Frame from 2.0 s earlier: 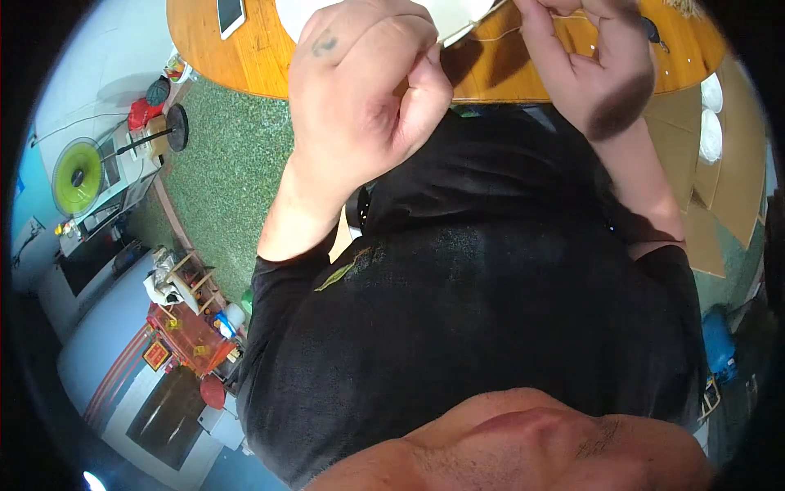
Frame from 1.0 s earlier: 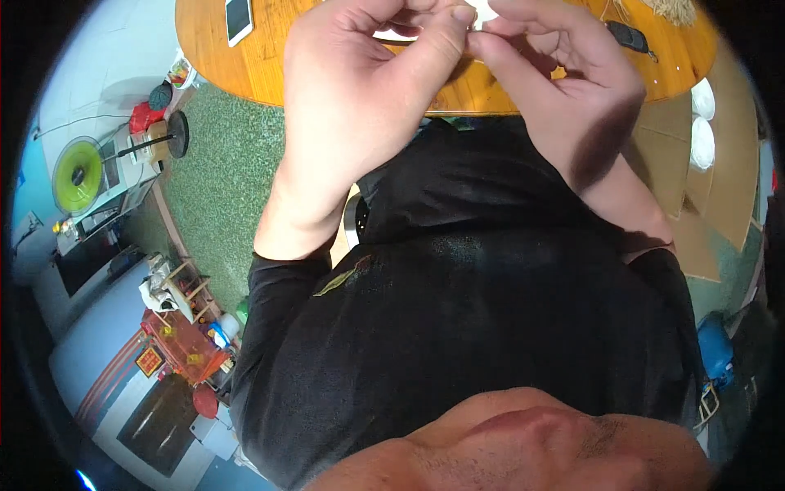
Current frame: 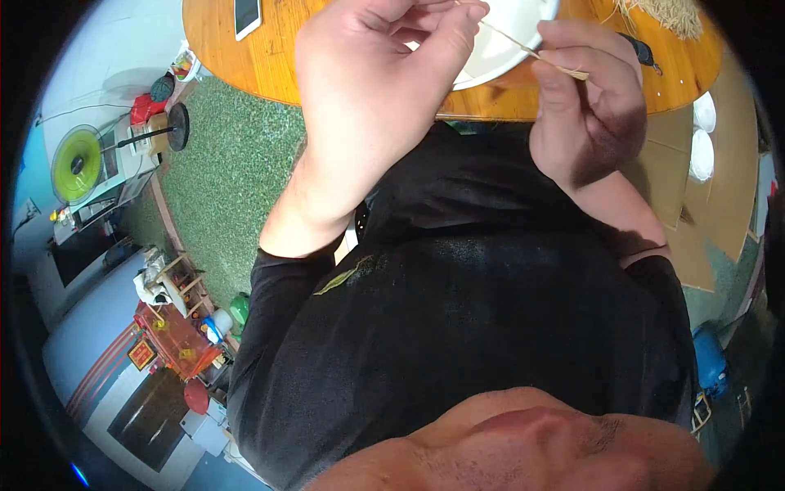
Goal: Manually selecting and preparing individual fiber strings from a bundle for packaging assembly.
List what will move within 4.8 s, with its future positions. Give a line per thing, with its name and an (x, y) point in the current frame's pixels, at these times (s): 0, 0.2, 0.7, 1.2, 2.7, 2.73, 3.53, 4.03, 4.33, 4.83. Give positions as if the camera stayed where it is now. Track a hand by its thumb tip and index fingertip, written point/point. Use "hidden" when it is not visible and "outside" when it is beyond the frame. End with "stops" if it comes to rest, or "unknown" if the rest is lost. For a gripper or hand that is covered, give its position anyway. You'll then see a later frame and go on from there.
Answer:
orange paper bowl with white interior: (478, 37) (482, 34) (516, 30) (507, 64) (500, 29) (499, 29) (501, 73) (510, 79) (511, 81) (554, 32)
beige twine string: (521, 45) (519, 35) (553, 13) (547, 36) (555, 32) (554, 32) (590, 40) (613, 107) (610, 118) (592, 91)
left hand: (467, 27)/(459, 3) (477, 10)/outside outside (572, 6)/outside (542, 28)/outside (544, 28)/outside (533, 35)/outside (549, 37)/(556, 26) (556, 42)/(559, 40) (536, 43)/(524, 36)
right hand: (541, 56)/(551, 54) (567, 56)/(566, 37) (652, 41)/(642, 43) (567, 25)/(554, 23) (571, 27)/(569, 17) (572, 26)/(570, 16) (569, 46)/(581, 37) (562, 54)/(578, 62) (562, 61)/(587, 82) (577, 93)/(620, 101)

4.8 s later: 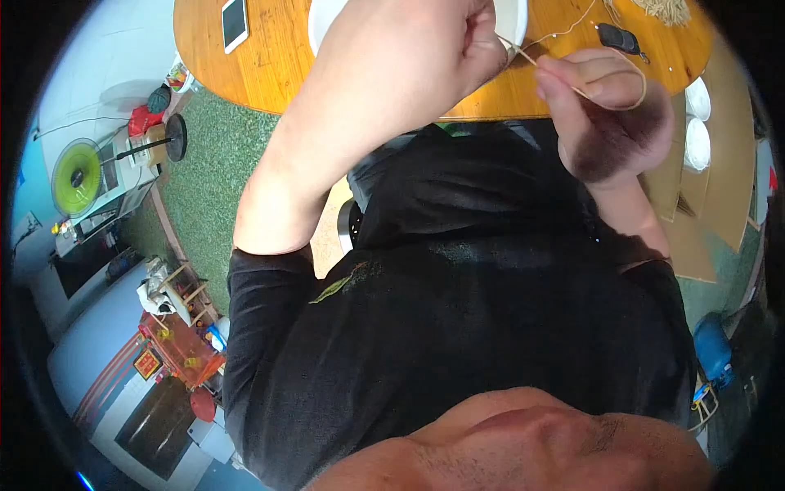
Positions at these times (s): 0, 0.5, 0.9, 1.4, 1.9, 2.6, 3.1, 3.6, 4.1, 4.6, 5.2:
orange paper bowl with white interior: (505, 20) (424, 2) outside (304, 7) outside outside outside (302, 5) outside outside outside
beige twine string: (552, 74) (568, 50) (534, 33) outside (412, 4) (444, 68) (418, 47) outside outside (424, 10) (428, 57)
left hand: (487, 34)/(474, 28) (516, 96)/(537, 45) (455, 85)/(469, 46) (252, 67)/(253, 52) (271, 47)/(224, 36) (306, 52)/(296, 51) (357, 63)/(336, 45) (302, 44)/(297, 21) (354, 69)/(338, 47) (390, 64)/(385, 44) (407, 74)/(405, 58)
right hand: (541, 79)/(581, 80) (539, 61)/(564, 38) (594, 7)/outside outside (542, 54)/(538, 37) (533, 133)/(530, 128) (554, 94)/(500, 110) (534, 19)/outside outside (418, 25)/outside (438, 74)/(434, 45)

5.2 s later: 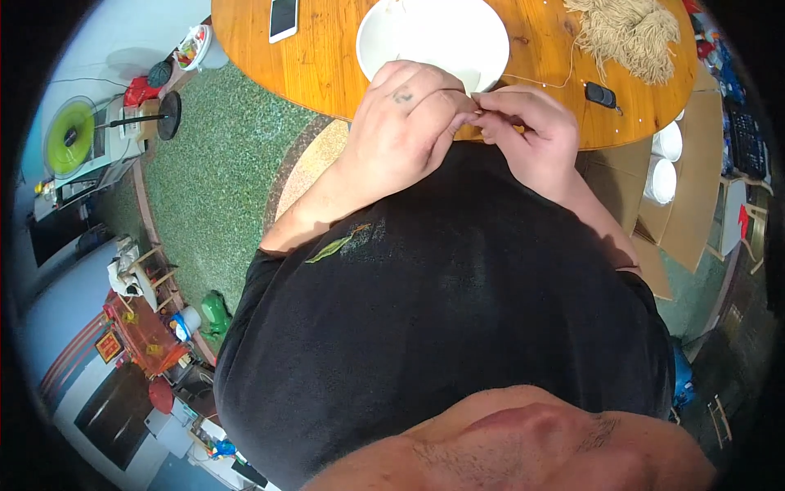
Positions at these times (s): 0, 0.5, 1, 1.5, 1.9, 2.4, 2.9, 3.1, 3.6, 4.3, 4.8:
orange paper bowl with white interior: (433, 42) (435, 44) (443, 58) (438, 54) (444, 46) (447, 57) (455, 77) (450, 71) (451, 93) (460, 54) (442, 54)
beige twine string: (476, 108) (479, 99) (493, 85) (480, 70) (485, 70) (485, 41) (483, 37) (469, 38) (501, 58) (507, 43) (509, 54)
left hand: (461, 116)/(465, 107) (466, 122)/(458, 96) (444, 82)/(438, 68) (451, 87)/(450, 66) (455, 86)/(458, 66) (444, 83)/(452, 76) (440, 73)/(442, 65) (443, 73)/(452, 52) (474, 90)/(483, 79) (500, 67)/(504, 57) (509, 80)/(509, 72)
right hand: (477, 119)/(481, 100) (498, 94)/(492, 95) (491, 97)/(498, 91) (481, 82)/(484, 77) (478, 81)/(483, 78) (476, 90)/(489, 87) (481, 76)/(492, 72) (481, 82)/(493, 79) (508, 85)/(519, 84) (525, 61)/(528, 47) (514, 68)/(517, 63)

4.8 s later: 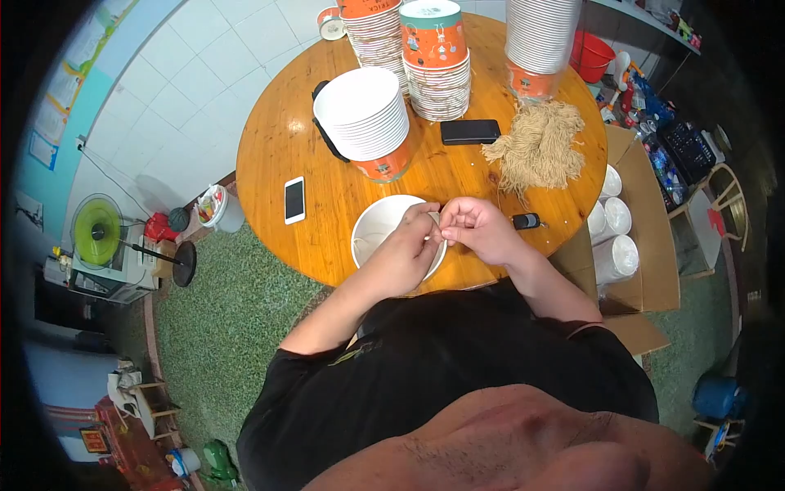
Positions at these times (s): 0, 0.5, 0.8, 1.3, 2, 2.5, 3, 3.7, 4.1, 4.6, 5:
orange paper bowl with white interior: (395, 236) (396, 234) (393, 234) (397, 234) (406, 232) (408, 232) (407, 236) (409, 237) (408, 232) stops
beige twine string: (435, 223) (436, 234) (432, 239) (439, 235) (458, 234) (461, 232) (460, 234) (462, 239) (463, 224) stops
left hand: (438, 241)/(437, 236) (431, 236)/(428, 233) (441, 244)/(434, 220) (442, 252)/(445, 243) (441, 258)/(451, 243) (453, 251)/(455, 241) (445, 256)/(460, 242) (452, 248)/(456, 243) stops
right hand: (441, 232)/(443, 227) (441, 241)/(443, 233) (441, 238)/(445, 230) (455, 227)/(458, 223) (462, 229)/(468, 226) (464, 233)/(472, 232) (470, 237)/(474, 234) (465, 240)/(477, 246) (469, 228)/(474, 229) stops

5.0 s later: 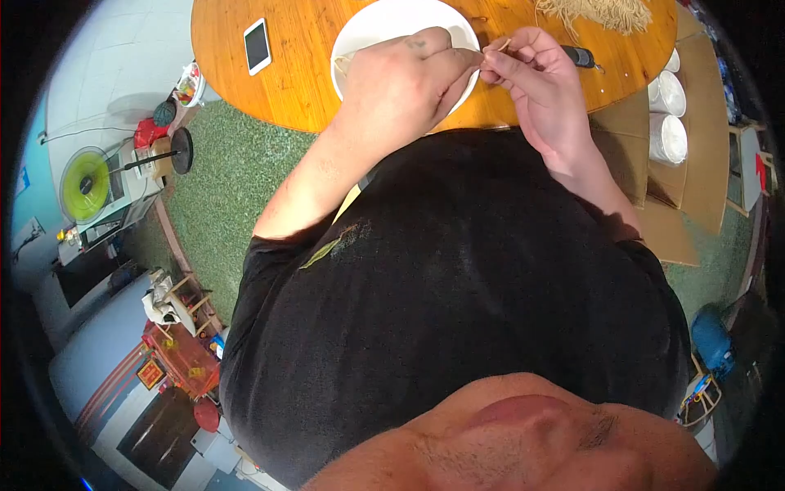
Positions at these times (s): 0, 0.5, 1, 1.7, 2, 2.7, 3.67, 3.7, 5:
orange paper bowl with white interior: (405, 52) (397, 62) (400, 72) (406, 67) (416, 67) (416, 77) (422, 81) (423, 82) (431, 85)
beige twine string: (493, 50) (473, 64) (470, 67) (473, 75) (481, 77) (482, 75) (484, 74) (484, 75) (501, 94)
left hand: (467, 70)/(475, 60) (461, 69)/(456, 66) (455, 63)/(454, 65) (476, 78)/(468, 63) (480, 81)/(472, 75) (472, 79)/(475, 85) (478, 80)/(481, 87) (478, 81)/(481, 87) (485, 104)/(487, 106)
right hand: (502, 55)/(506, 49) (487, 72)/(504, 47) (480, 73)/(507, 74) (493, 73)/(511, 56) (493, 73)/(508, 56) (499, 76)/(520, 78) (502, 79)/(504, 72) (497, 84)/(501, 74) (523, 91)/(519, 85)

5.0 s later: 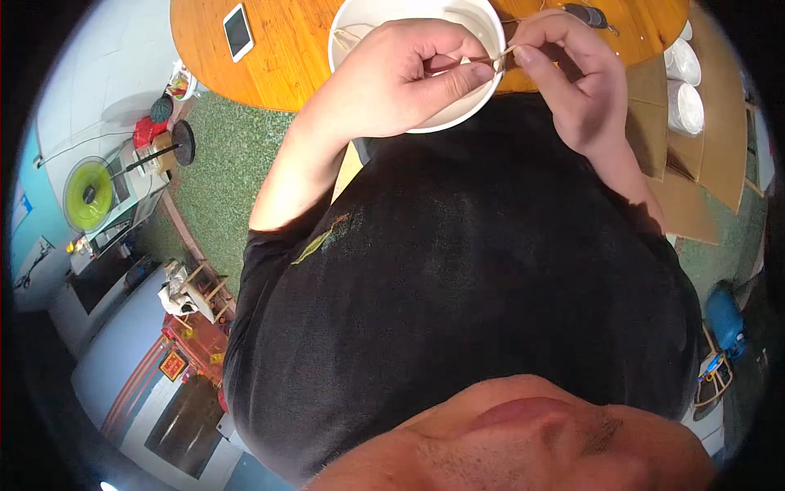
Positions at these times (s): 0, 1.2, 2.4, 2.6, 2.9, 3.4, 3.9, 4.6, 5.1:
orange paper bowl with white interior: (416, 52) (407, 40) (409, 59) (409, 52) (407, 36) (426, 34) stops
beige twine string: (498, 56) (483, 48) (489, 35) (493, 28) (511, 23) (529, 30) (515, 32) stops
left hand: (480, 68)/(483, 70) (458, 7)/(447, 21) (505, 31)/(494, 13) (495, 0)/outside (487, 49)/(492, 13) (498, 48)/(493, 16) (501, 45)/(491, 17) (489, 34)/(494, 5) (498, 34)/(497, 9)
right hand: (524, 52)/(519, 45) (529, 69)/(522, 71) (489, 48)/(483, 52) (490, 49)/(486, 53) (547, 54)/(538, 53) (529, 49)/(518, 38) (526, 41)/(532, 37) stops

